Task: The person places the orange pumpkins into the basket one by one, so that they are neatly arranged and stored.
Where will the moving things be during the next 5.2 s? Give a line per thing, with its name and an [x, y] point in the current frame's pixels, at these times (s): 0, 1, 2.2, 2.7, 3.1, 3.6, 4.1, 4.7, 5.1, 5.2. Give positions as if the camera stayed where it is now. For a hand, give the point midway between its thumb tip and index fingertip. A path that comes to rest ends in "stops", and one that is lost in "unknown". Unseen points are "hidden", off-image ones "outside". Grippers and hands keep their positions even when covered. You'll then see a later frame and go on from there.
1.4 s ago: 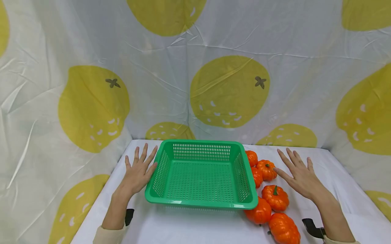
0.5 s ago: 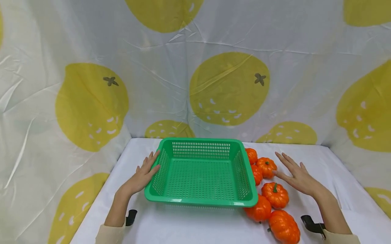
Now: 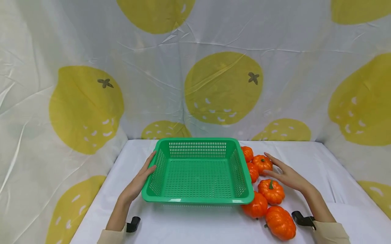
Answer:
small orange pumpkin: [262, 165] [265, 161] [228, 144] [212, 145] [210, 144] [198, 144] [182, 149] [174, 158] [173, 162] [173, 162]
right hand: [270, 163] [273, 160] [235, 141] [217, 142] [216, 140] [204, 141] [188, 146] [179, 155] [177, 159] [177, 159]

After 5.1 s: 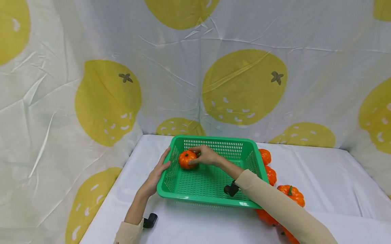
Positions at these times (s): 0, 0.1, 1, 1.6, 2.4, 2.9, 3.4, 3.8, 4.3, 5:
small orange pumpkin: [293, 196] [293, 196] [293, 196] [293, 196] [293, 196] [293, 196] [293, 196] [298, 199] [299, 195] [307, 173]
right hand: [192, 157] [192, 157] [193, 157] [197, 149] [268, 144] [299, 173] [301, 194] [298, 195] [300, 191] [308, 169]

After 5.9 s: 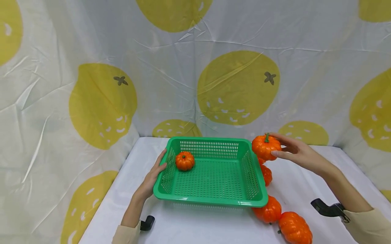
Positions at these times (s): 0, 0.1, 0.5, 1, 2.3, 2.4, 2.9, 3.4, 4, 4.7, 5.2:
small orange pumpkin: [266, 147] [263, 145] [244, 139] [222, 140] [203, 154] [202, 156] [204, 161] stops
right hand: [277, 144] [272, 142] [253, 136] [229, 136] [206, 153] [206, 154] [208, 159] [209, 160] [208, 156] [251, 150] [287, 182]

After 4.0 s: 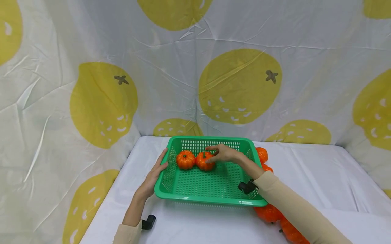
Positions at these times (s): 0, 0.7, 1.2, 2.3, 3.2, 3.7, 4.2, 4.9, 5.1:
small orange pumpkin: [293, 232] [293, 232] [293, 232] [300, 232] [305, 218] [307, 210] [297, 190] [294, 188] [294, 186]
right hand: [209, 156] [252, 149] [289, 182] [303, 229] unknown

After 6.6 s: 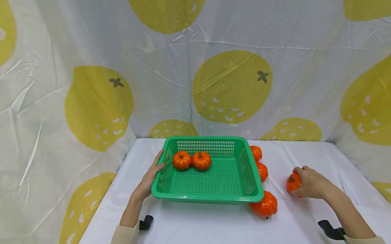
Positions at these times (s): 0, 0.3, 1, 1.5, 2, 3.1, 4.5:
small orange pumpkin: [294, 182] [295, 180] [270, 151] [248, 148] [233, 146] [220, 156] [222, 162]

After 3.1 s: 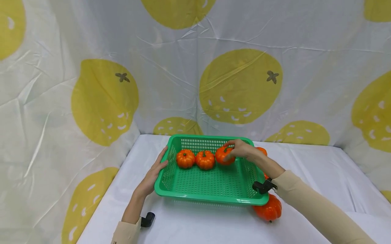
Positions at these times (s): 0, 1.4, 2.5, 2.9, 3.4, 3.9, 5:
small orange pumpkin: [261, 152] [261, 152] [261, 152] [264, 155] [279, 157] [278, 159] [283, 163]
right hand: [227, 154] [230, 152] [268, 153] [269, 154] [285, 155] [280, 157] [286, 163]

